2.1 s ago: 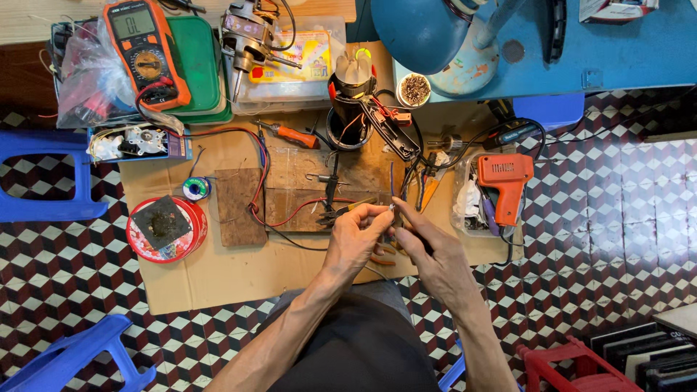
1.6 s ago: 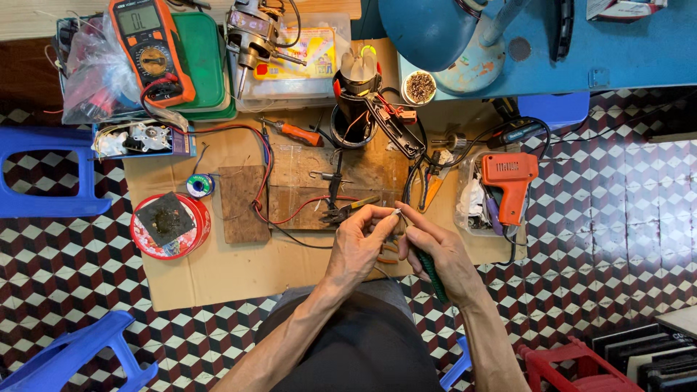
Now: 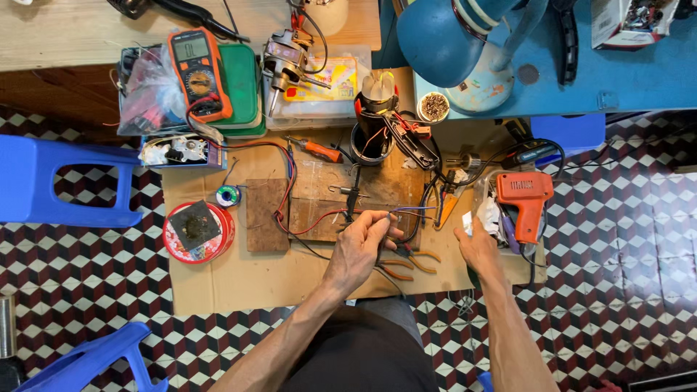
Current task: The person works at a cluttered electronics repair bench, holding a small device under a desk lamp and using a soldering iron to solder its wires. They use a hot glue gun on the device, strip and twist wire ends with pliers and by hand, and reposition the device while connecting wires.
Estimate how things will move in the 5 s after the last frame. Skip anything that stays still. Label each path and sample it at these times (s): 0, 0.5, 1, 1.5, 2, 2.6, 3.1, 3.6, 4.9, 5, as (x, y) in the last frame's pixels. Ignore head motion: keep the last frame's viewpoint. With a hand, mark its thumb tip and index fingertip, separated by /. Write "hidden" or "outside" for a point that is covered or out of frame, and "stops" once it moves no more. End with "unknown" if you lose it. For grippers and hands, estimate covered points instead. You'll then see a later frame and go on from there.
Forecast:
grey cable with blue and brown wires: (390, 218) (426, 247) (451, 238) (467, 224) (465, 211) (453, 185) (437, 170) (427, 182) (436, 188) (434, 190)
disassembled black hair dryer: (390, 122) (390, 122) (390, 122) (390, 122) (390, 122) (390, 122) (393, 123) (389, 130) (373, 149) (374, 148)
left hand: (382, 220)/(392, 219) (421, 236)/(439, 242) (450, 227)/(455, 223) (469, 221)/(462, 218) (452, 199)/(443, 197) (424, 174)/(424, 173) (408, 163)/(415, 162) (413, 175)/(420, 166) (420, 181)/(413, 175) (420, 182)/(418, 180)
right hand: (454, 225)/(477, 210) (444, 220)/(437, 218) (478, 206)/(462, 205) (473, 204)/(466, 205) (478, 221)/(464, 215) (470, 199)/(456, 206) (447, 179)/(440, 190) (439, 188)/(439, 203) (444, 194)/(446, 200) (442, 195)/(441, 203)

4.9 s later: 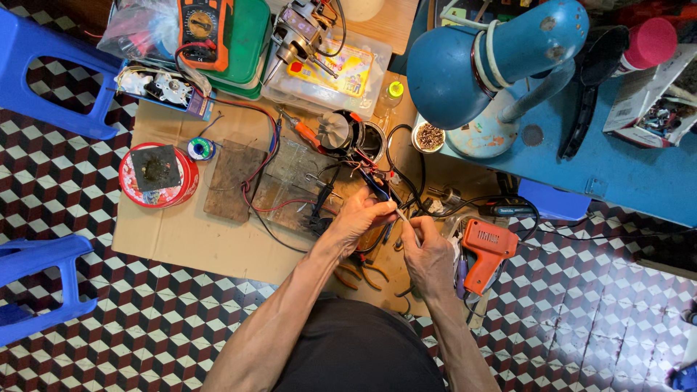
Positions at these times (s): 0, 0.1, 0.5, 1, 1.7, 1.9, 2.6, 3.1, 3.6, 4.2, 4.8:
grey cable with blue and brown wires: (403, 217) (401, 218) (397, 216) (432, 225) (460, 240) (474, 245) (463, 251) (453, 248) (453, 250) (438, 283) (380, 254)
disassembled black hair dryer: (357, 156) (359, 155) (358, 154) (357, 153) (365, 133) (360, 135) (343, 146) (351, 126) (389, 137) stops
black multimeter probe: (322, 198) (322, 198) (322, 198) (322, 198) (322, 198) (322, 198) (322, 198) (322, 198) (322, 198) (326, 191) (303, 214)
left hand: (391, 204)/(388, 194) (391, 205)/(391, 201) (387, 201)/(390, 200) (389, 187)/(393, 180) (399, 166)/(398, 156) (394, 172)/(396, 169) (365, 188)/(377, 188) (379, 173)/(383, 180) (413, 189)/(408, 195) (331, 198)/(322, 186) (301, 208)/(310, 207)
right hand: (408, 226)/(409, 231) (406, 225)/(404, 233) (405, 225)/(396, 230) (434, 242)/(423, 239) (456, 254)/(452, 242) (464, 251)/(463, 238) (455, 254)/(449, 245) (447, 250)/(442, 239) (447, 252)/(444, 240) (429, 283)/(427, 276) (370, 254)/(363, 242)

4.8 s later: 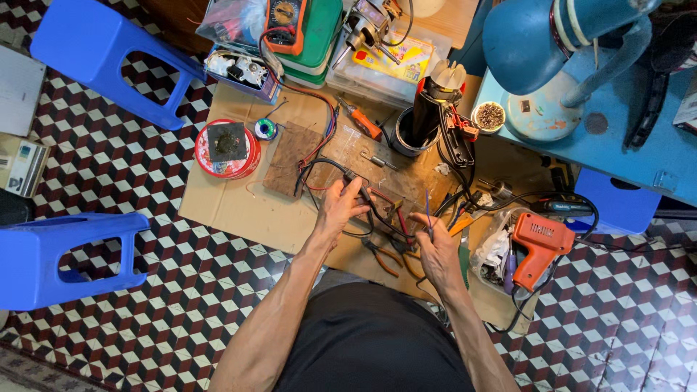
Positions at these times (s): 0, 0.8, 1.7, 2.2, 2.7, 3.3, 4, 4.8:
grey cable with blue and brown wires: (430, 230) (401, 224) (436, 232) (426, 230) (403, 232) (400, 217) (414, 215) (412, 214)
black multimeter probe: (357, 187) (360, 161) (297, 178) (353, 197) (376, 230) (371, 211) (375, 195) (382, 195)
left hand: (356, 180)/(363, 183) (353, 143)/(363, 155) (289, 170)/(302, 176) (342, 190)/(355, 189) (390, 233)/(395, 224) (391, 206)/(389, 213) (359, 180)/(373, 177) (360, 181)/(374, 182)
right hand: (421, 228)/(414, 218) (393, 219)/(389, 223) (413, 227)/(402, 235) (405, 225)/(426, 188) (398, 234)/(402, 242) (395, 232)/(401, 207) (412, 222)/(412, 218) (409, 219)/(408, 212)

